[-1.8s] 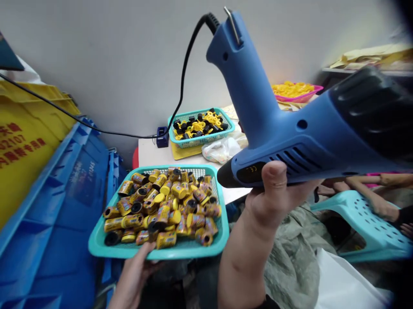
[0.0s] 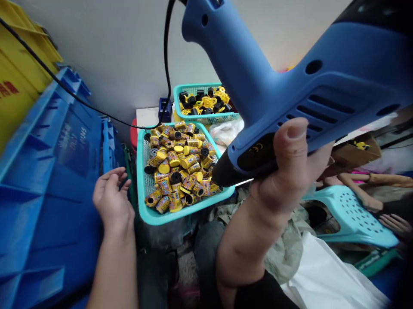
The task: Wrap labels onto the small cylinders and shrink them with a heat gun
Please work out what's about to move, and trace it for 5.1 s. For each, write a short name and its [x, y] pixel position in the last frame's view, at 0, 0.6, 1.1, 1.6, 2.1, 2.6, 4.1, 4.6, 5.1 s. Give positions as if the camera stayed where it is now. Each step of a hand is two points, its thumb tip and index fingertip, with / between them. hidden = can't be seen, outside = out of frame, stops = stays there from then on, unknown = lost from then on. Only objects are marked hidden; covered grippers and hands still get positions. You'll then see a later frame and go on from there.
blue heat gun: [294, 99] [311, 103] [302, 102] [287, 103] [283, 102] [270, 100] [293, 107] [290, 100] [291, 91]
left hand: [119, 177]/[119, 173] [125, 176]/[125, 172] [127, 176]/[127, 171] [125, 175]/[127, 170] [180, 181]/[181, 171] [159, 170]/[158, 164] [173, 173]/[173, 162] [139, 167]/[140, 161] [146, 169]/[147, 163]
right hand: [298, 124]/[316, 95] [305, 125]/[341, 104] [297, 121]/[340, 103] [286, 123]/[299, 103] [286, 121]/[295, 99] [280, 123]/[285, 101] [301, 124]/[310, 105] [293, 128]/[341, 97] [285, 142]/[314, 99]

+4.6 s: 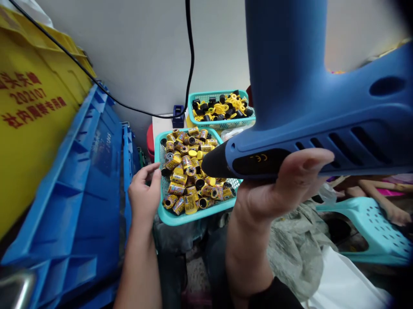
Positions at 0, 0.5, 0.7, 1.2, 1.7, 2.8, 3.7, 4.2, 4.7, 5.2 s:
blue heat gun: [310, 116] [310, 109] [310, 107] [311, 109] [297, 114] [251, 121] [284, 121] [261, 119] [274, 117] [276, 115]
left hand: [158, 171]/[158, 164] [164, 173]/[165, 167] [164, 173]/[166, 168] [164, 173]/[166, 168] [157, 173]/[160, 168] [105, 180]/[115, 191] [188, 207]/[189, 196] [164, 192]/[169, 183] [181, 195]/[179, 192] [179, 211]/[177, 209]
right hand: [313, 145]/[364, 112] [305, 158]/[334, 114] [303, 156]/[337, 113] [301, 154]/[343, 110] [308, 148]/[322, 111] [251, 145]/[257, 118] [290, 130]/[303, 118] [273, 131]/[264, 108] [285, 128]/[292, 106] [291, 128]/[289, 114]

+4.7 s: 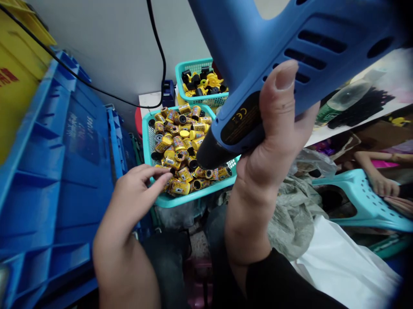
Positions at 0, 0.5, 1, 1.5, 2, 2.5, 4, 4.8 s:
blue heat gun: [271, 56] [273, 56] [268, 58] [297, 64] [267, 58] hidden [256, 71] [345, 69]
left hand: [171, 176]/[169, 175] [171, 193]/[169, 191] [166, 195]/[159, 189] [172, 187]/[168, 181] [166, 163]/[165, 162] [196, 173]/[193, 168] unknown
right hand: [285, 64]/[296, 39] [293, 69]/[290, 55] [293, 70]/[277, 57] [320, 76]/[333, 46] [289, 64]/[296, 46] unknown

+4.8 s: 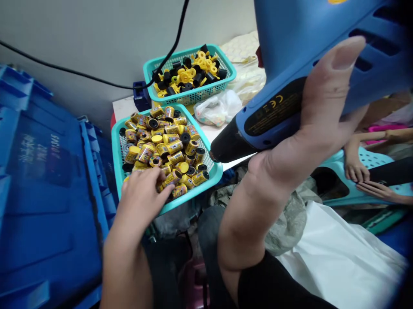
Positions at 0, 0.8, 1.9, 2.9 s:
blue heat gun: [307, 47] [253, 52] [233, 60] [212, 70]
small yellow labeled cylinder: hidden [175, 179] [175, 179] [158, 178]
left hand: [175, 182]/[168, 183] [125, 174]/[128, 180] [152, 189]/[163, 189] [163, 186]/[158, 176]
right hand: [344, 54]/[358, 44] [299, 69]/[284, 22] [292, 61]/[265, 47] [234, 67]/[240, 55]

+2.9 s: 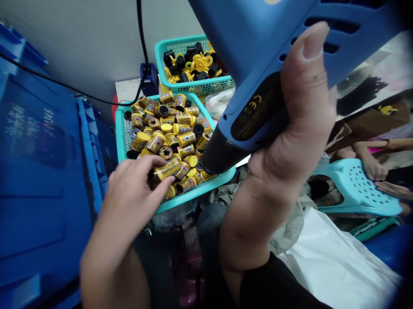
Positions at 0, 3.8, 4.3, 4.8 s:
blue heat gun: [271, 43] [290, 50] [299, 43] [272, 51]
left hand: [170, 178]/[165, 167] [174, 173]/[173, 174] [163, 171]/[164, 170] [109, 157]/[107, 148]

